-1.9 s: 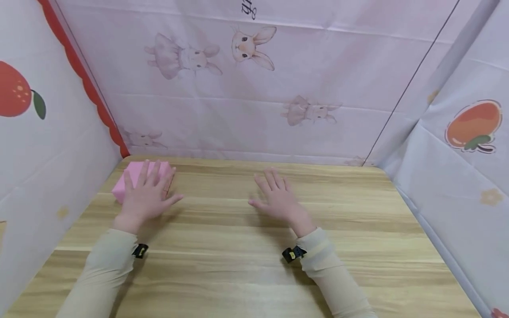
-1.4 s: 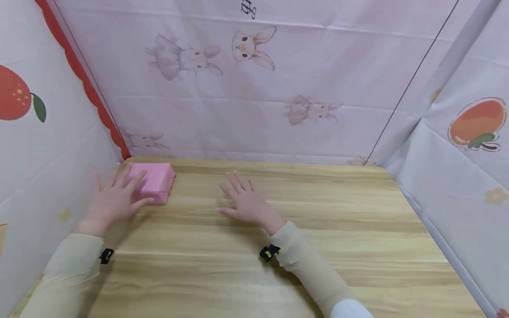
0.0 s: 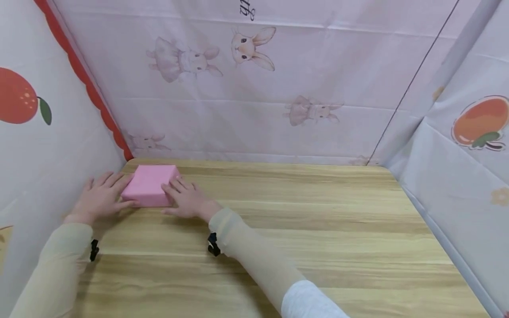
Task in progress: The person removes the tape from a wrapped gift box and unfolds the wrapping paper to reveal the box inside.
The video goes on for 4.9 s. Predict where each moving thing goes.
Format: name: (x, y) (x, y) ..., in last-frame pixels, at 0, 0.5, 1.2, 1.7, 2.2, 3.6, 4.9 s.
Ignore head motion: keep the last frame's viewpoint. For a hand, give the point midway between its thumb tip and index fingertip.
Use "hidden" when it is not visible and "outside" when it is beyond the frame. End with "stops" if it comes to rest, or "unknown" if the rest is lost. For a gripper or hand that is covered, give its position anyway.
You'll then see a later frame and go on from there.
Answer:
pink wrapping paper: (150, 185) (158, 185) (176, 187) (192, 189) (210, 192) (271, 211) (267, 202)
left hand: (133, 189) (142, 189) (160, 191) (175, 194) (194, 196) (249, 213) (247, 190)

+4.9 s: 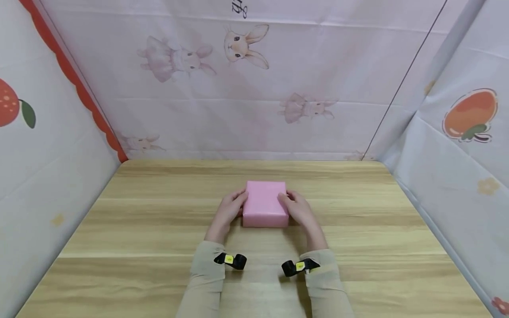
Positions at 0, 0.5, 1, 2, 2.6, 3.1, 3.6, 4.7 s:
pink wrapping paper: (265, 202) (265, 198) (263, 191) (267, 189) (264, 191) (262, 191) stops
left hand: (244, 190) (242, 185) (239, 179) (246, 185) (248, 195) (246, 200) (240, 187) (241, 189)
right hand: (279, 192) (278, 186) (279, 180) (283, 184) (278, 194) (275, 199) (281, 187) (273, 182)

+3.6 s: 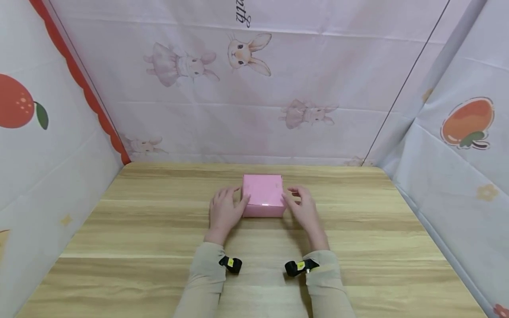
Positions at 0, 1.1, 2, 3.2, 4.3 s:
right hand: (281, 191) (274, 185) (290, 187) (301, 187) (279, 183)

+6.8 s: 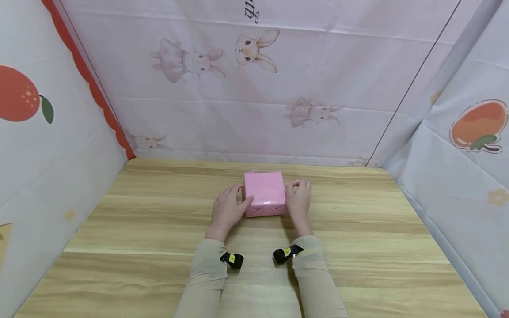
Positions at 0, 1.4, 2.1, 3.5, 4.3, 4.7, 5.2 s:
right hand: (288, 185) (289, 184) (286, 183) (273, 188) (279, 185) stops

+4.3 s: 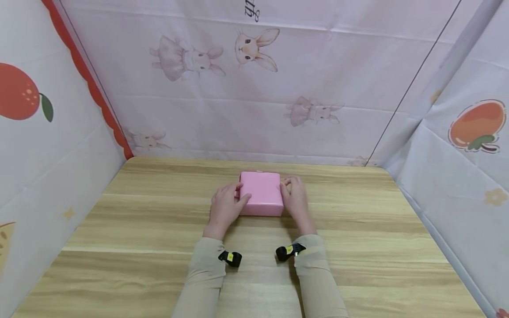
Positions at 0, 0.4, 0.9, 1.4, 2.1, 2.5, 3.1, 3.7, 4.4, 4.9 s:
left hand: (243, 189) (243, 188) (243, 188) (243, 188) (244, 189) (243, 189) (240, 181) (243, 178) (243, 178) (249, 186)
right hand: (279, 185) (277, 183) (278, 185) (284, 185) (287, 183) (288, 183) (280, 180) (270, 177) (271, 176) (271, 184)

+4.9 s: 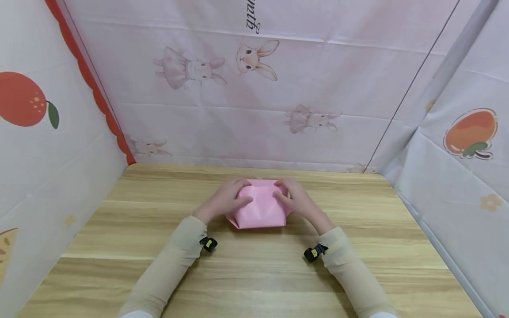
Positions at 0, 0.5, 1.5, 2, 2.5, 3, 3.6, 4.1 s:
pink wrapping paper: (260, 204) (261, 214) (262, 236) stops
left hand: (249, 191) (250, 209) (243, 275) (258, 262) (246, 256) (224, 249) (228, 243) (236, 232)
right hand: (270, 189) (277, 211) (280, 269) (264, 259) (276, 254) (297, 251) (292, 248) (281, 230)

